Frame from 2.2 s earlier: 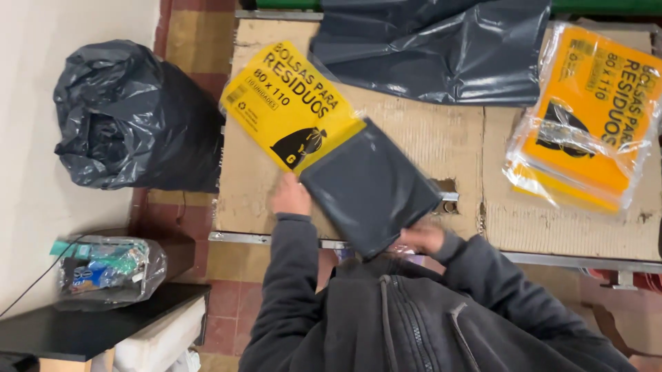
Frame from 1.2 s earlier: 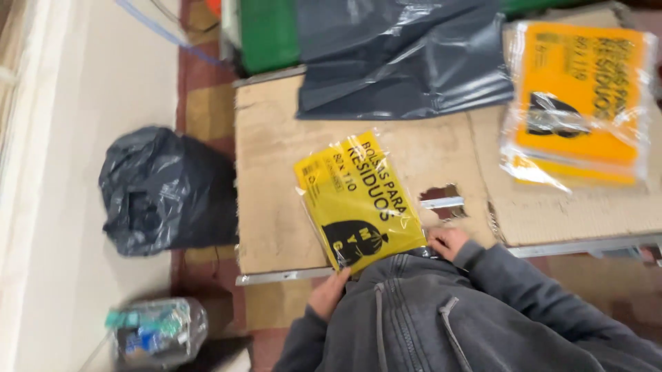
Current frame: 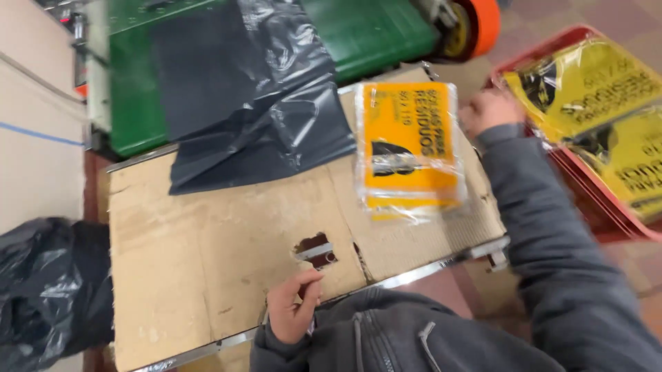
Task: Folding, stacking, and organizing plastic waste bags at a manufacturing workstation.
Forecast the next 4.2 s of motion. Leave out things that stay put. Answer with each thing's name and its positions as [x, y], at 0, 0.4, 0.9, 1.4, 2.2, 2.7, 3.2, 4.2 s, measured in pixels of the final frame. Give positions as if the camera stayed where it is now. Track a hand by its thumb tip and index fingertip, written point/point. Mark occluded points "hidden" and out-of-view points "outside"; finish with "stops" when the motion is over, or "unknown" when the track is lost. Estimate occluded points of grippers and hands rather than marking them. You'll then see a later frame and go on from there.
stack of black waste bags: [251, 93] [249, 105] [224, 111] [169, 126] [188, 154] [177, 235] [230, 192] [225, 240]
left hand: [315, 283]/[317, 274] [278, 317]/[281, 311] [246, 289]/[251, 286] [294, 238]/[299, 230] [193, 203]/[219, 197] [126, 193]/[159, 186] [138, 216]/[141, 211] [267, 250]/[253, 230]
right hand: [460, 113]/[471, 106] [340, 138]/[348, 127] [326, 164]/[342, 156] [259, 200]/[268, 189] [296, 216]/[294, 215] [350, 276]/[337, 248] [362, 149]/[361, 146] [324, 194]/[334, 172]

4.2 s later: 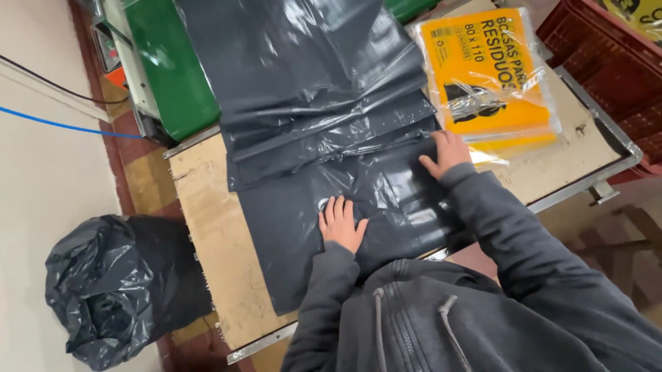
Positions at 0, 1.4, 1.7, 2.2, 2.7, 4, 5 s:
stack of black waste bags: [352, 217] [368, 216] [403, 215] [359, 180] [285, 122] [356, 200] [370, 189]
left hand: [365, 221]/[348, 202] [284, 295]/[278, 304] [173, 363]/[176, 364] unknown
right hand: [422, 158]/[433, 132] [474, 226]/[473, 228] [590, 147]/[578, 142] unknown

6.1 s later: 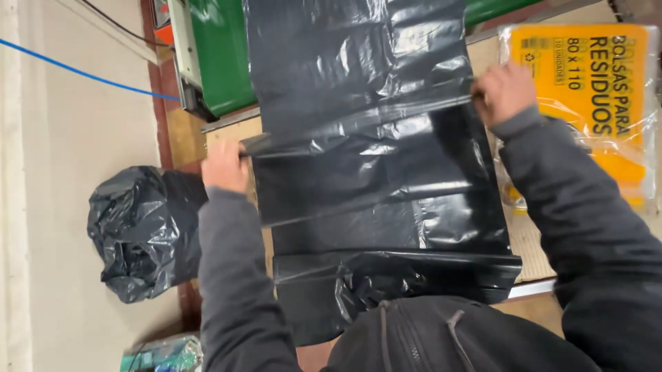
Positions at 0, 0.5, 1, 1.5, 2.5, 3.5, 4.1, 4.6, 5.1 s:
stack of black waste bags: [367, 160] [367, 174] [368, 194] [405, 171] [440, 213] [587, 134] stops
stack of black waste bags: [357, 57] [357, 57] [357, 57] [357, 57] [357, 57] [367, 230] [367, 263] [358, 244] [354, 150]
left hand: [247, 160]/[243, 152] [324, 201]/[318, 185] [316, 239]/[294, 201] [357, 231]/[355, 230] [408, 196]/[406, 185] [290, 268]/[272, 272] [258, 313]/[261, 300] [141, 294]/[186, 270] [271, 243]/[263, 249]
right hand: [478, 100]/[477, 95] [413, 200]/[411, 175] [424, 168]/[435, 137] [369, 242]/[360, 225] [462, 198]/[476, 161] [513, 264]/[511, 249] [539, 324]/[534, 317] [621, 166]/[592, 158] [482, 193]/[491, 190]

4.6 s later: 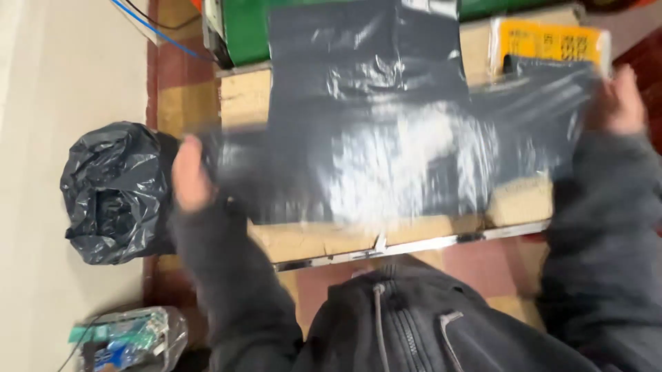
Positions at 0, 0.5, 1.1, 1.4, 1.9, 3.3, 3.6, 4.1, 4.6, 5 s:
stack of black waste bags: [548, 74] [548, 74] [548, 74] [548, 74] [548, 74] [548, 74] [548, 74] [548, 74] [548, 74] outside
stack of black waste bags: [383, 139] [369, 103] [376, 131] [370, 136] [396, 129] [387, 159] [399, 174] [435, 177] [477, 162] [579, 96]
left hand: [191, 135]/[229, 133] [277, 185]/[267, 192] [311, 170]/[295, 158] [393, 112]/[386, 88] [254, 77]/[295, 85] [358, 217]/[361, 184] [339, 223]/[338, 223] [380, 175]/[373, 187] [448, 137]/[442, 126] [407, 98]/[405, 91]
right hand: [592, 72]/[572, 71] [470, 161]/[478, 162] [467, 147]/[481, 133] [439, 49]/[463, 39] [471, 71]/[472, 53] [379, 196]/[382, 162] [360, 232]/[357, 197] [442, 219]/[428, 216] [511, 160]/[547, 119] [615, 139]/[618, 139]

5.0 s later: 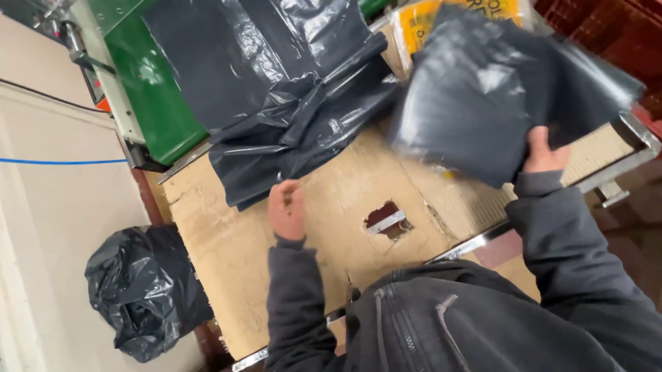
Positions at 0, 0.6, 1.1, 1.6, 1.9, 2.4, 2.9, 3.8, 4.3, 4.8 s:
stack of black waste bags: [584, 93] [421, 91] stops
stack of black waste bags: [476, 103] [487, 92] stops
stack of black waste bags: [274, 83] [267, 98] [247, 146] [253, 264] [246, 339] [259, 177] [276, 166] [308, 196] [312, 219] [324, 219]
left hand: [299, 192]/[295, 185] [298, 233]/[299, 229] [300, 214]/[336, 208] outside/[200, 367] outside [196, 232]/[165, 222] [235, 293]/[232, 306] [291, 186]/[273, 169] [162, 227]/[200, 208] [216, 211]/[206, 201]
right hand: [534, 130]/[539, 125] [371, 106]/[392, 80] [325, 201]/[323, 192] [415, 279]/[394, 245] [567, 294]/[546, 269] [370, 133]/[371, 108] [415, 188]/[424, 169] [335, 80]/[354, 73] [364, 109]/[351, 103] [335, 119]/[323, 104]

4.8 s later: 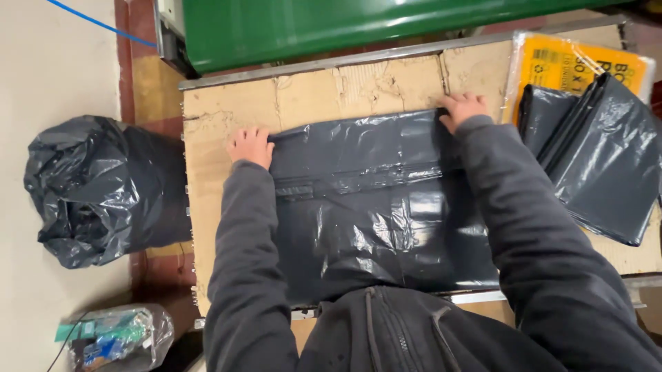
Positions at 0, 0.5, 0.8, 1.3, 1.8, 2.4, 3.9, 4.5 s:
stack of black waste bags: [378, 207] [362, 202] [360, 213] [361, 209] [361, 244] [376, 208] [548, 167] hidden
left hand: [272, 146]/[267, 132] [258, 234]/[259, 231] [318, 249]/[308, 227] [292, 275]/[284, 237] [345, 259]/[348, 261] [333, 223]/[322, 223] [277, 248]/[271, 240] [181, 243]/[177, 240]
right hand: [442, 116]/[439, 95] [474, 217]/[474, 212] [394, 240]/[402, 221] [417, 217]/[427, 194] [368, 291]/[367, 284] [412, 242]/[414, 222] [435, 237]/[429, 243] [247, 192]/[253, 175]

